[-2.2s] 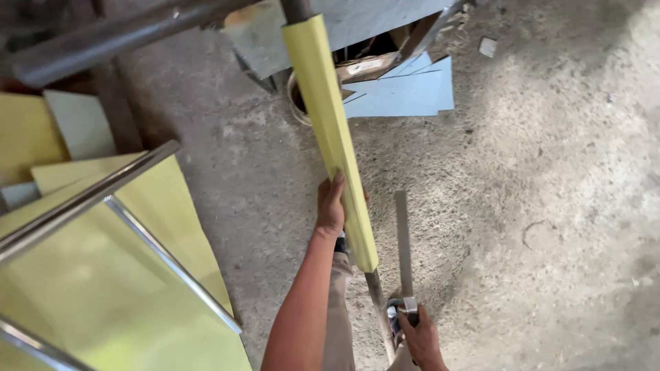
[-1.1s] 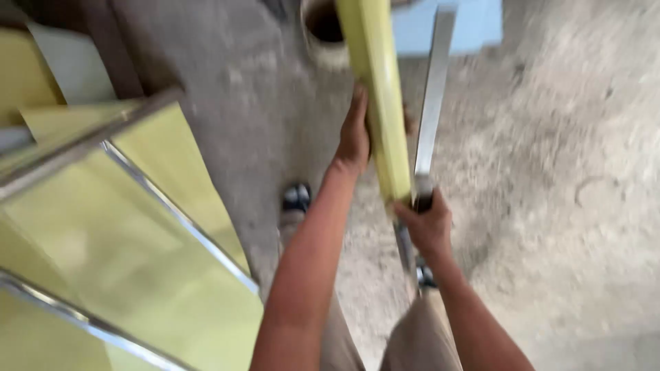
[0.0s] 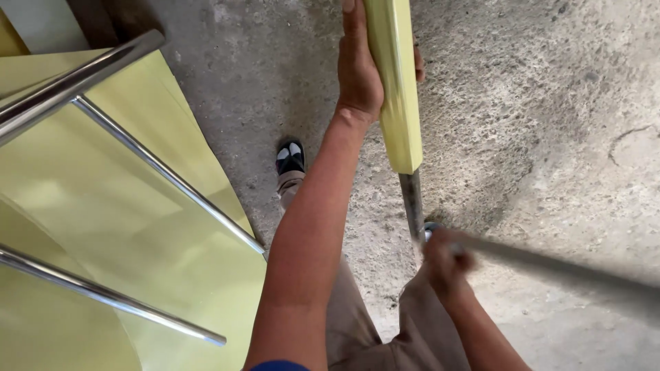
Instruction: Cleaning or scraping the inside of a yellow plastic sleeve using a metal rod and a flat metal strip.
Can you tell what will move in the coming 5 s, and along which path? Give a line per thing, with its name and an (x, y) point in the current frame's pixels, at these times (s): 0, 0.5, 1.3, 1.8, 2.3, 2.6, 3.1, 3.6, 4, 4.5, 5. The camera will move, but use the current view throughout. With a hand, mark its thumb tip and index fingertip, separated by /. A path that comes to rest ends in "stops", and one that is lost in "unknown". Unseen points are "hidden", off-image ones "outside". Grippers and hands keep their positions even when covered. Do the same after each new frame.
yellow tubular sleeve: (394, 72) (379, 48) outside outside outside outside outside outside outside outside (419, 69)
flat metal strip with handle: (547, 270) (409, 158) outside outside outside (582, 67) outside outside (491, 44) (470, 101) (490, 76)
left hand: (351, 9)/(408, 27) outside/(408, 14) outside outside outside outside outside outside outside outside outside/(433, 5)
right hand: (426, 227)/(426, 234) (416, 219)/(422, 224) (421, 136)/(430, 145) (498, 156)/(486, 168) (489, 117)/(469, 138) (540, 77)/(507, 120) (612, 15)/(548, 65) (439, 59)/(437, 92) (438, 158)/(462, 169) (421, 185)/(446, 184) (416, 178)/(441, 167)

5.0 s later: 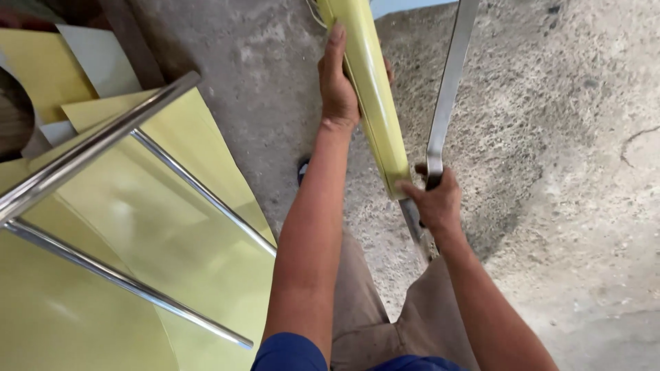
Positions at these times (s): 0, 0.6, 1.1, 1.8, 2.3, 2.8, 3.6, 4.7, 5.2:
yellow tubular sleeve: (371, 88) (376, 105) (387, 124) (386, 126) (377, 107) (377, 103) (370, 107) (379, 80) (381, 102)
flat metal strip with handle: (449, 88) (454, 116) (417, 186) (505, 249) (403, 149) (434, 167) (535, 224) (509, 58) (460, 77)
left hand: (336, 32)/(375, 39) (366, 106)/(393, 114) (367, 98)/(394, 108) (360, 106)/(385, 101) (359, 103)/(384, 99) (358, 103)/(388, 103) (335, 90)/(383, 102) (353, 99)/(391, 99) (351, 92)/(394, 101)
right hand: (400, 184)/(423, 173) (419, 187)/(426, 193) (406, 232)/(413, 237) (438, 233)/(434, 240) (408, 207)/(417, 218) (428, 175)/(428, 189) (439, 211)/(437, 216) (407, 126)/(410, 143) (410, 155)/(417, 167)

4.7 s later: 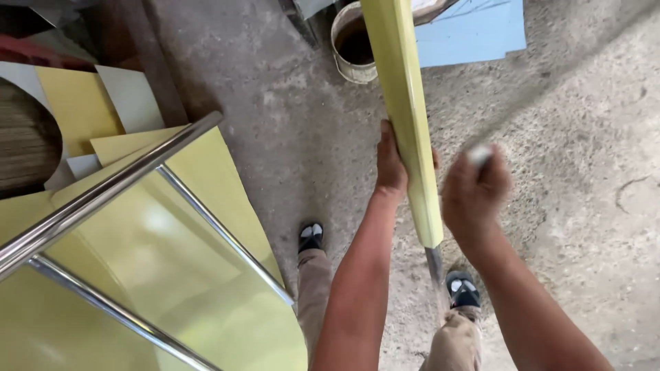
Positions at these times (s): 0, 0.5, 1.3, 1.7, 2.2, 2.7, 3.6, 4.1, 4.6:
yellow tubular sleeve: (407, 113) (410, 132) (395, 140) (393, 152) (387, 165) (385, 168) (384, 174) (390, 166) (377, 112)
flat metal strip with handle: (552, 82) (492, 109) (471, 181) (490, 218) (429, 227) (405, 230) (412, 235) (418, 231) (459, 204)
left hand: (381, 129)/(418, 132) (383, 119)/(421, 134) (378, 131)/(397, 135) (369, 128)/(401, 133) (366, 129)/(390, 131) (371, 132)/(390, 131) (361, 156)/(398, 168) (361, 151)/(401, 159) (414, 164)/(415, 161)
right hand: (447, 148)/(445, 167) (441, 182)/(446, 197) (451, 258)/(455, 273) (454, 295)/(459, 302) (429, 297)/(431, 306) (404, 292)/(409, 300) (413, 297)/(417, 308) (425, 298)/(428, 305) (444, 283)/(463, 287)

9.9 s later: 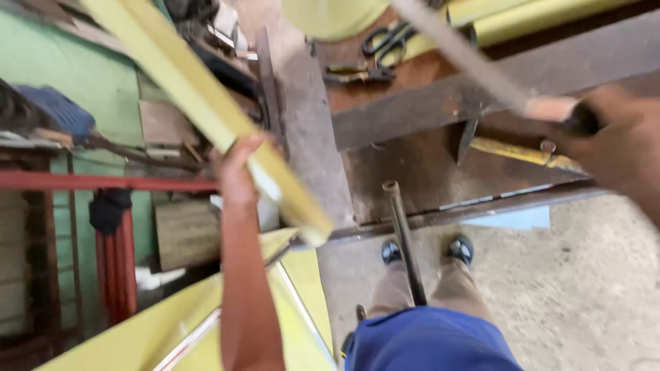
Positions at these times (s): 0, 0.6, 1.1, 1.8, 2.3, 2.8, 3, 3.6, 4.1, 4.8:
yellow tubular sleeve: (206, 108) (296, 242) (320, 253) (362, 273) (396, 272) (388, 265) (389, 273) (396, 293) stops
dark metal rod: (405, 247) (391, 254) (394, 278) outside (385, 347) stops
flat metal strip with handle: (480, 67) (422, 241) (435, 259) (455, 293) (471, 296) (444, 301) (441, 322) (445, 344) outside outside
left hand: (254, 138)/(255, 129) (333, 284)/(324, 276) unknown
right hand: (570, 138)/(604, 130) (403, 303)/(422, 294) (396, 326)/(409, 326) (431, 327)/(417, 334) (445, 342)/(448, 348) (438, 358)/(441, 363) (431, 370)/outside (412, 362)/(412, 368) (406, 365)/outside outside

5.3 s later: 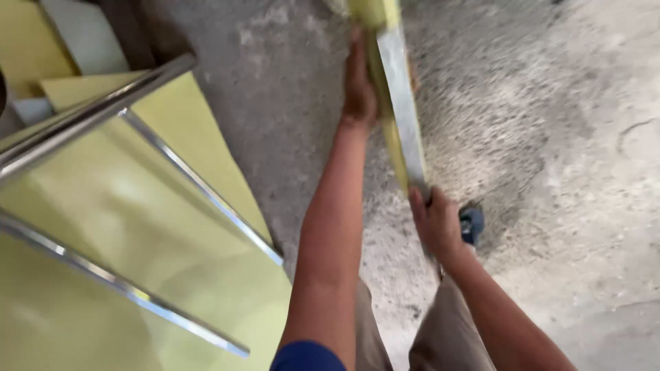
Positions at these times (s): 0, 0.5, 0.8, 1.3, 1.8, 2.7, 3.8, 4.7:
yellow tubular sleeve: (382, 82) (390, 61) (380, 66) (376, 63) (377, 46) (379, 47) (363, 61) (382, 83)
flat metal strip with handle: (403, 113) (419, 66) (438, 88) (403, 93) (454, 39) (407, 27) (463, 22) (569, 231)
left hand: (358, 36)/(406, 54) (353, 45)/(389, 39) (337, 35)/(385, 33) (340, 25)/(396, 33) (335, 23)/(391, 34) (347, 33)/(385, 27) (323, 39)/(380, 47) (324, 41)/(381, 53)
right hand: (430, 204)/(441, 217) (424, 174)/(436, 188) (431, 190)/(437, 200) (428, 183)/(435, 194) (443, 165)/(445, 179) (431, 136)/(433, 149) (418, 138)/(423, 148) (453, 222)/(457, 223)

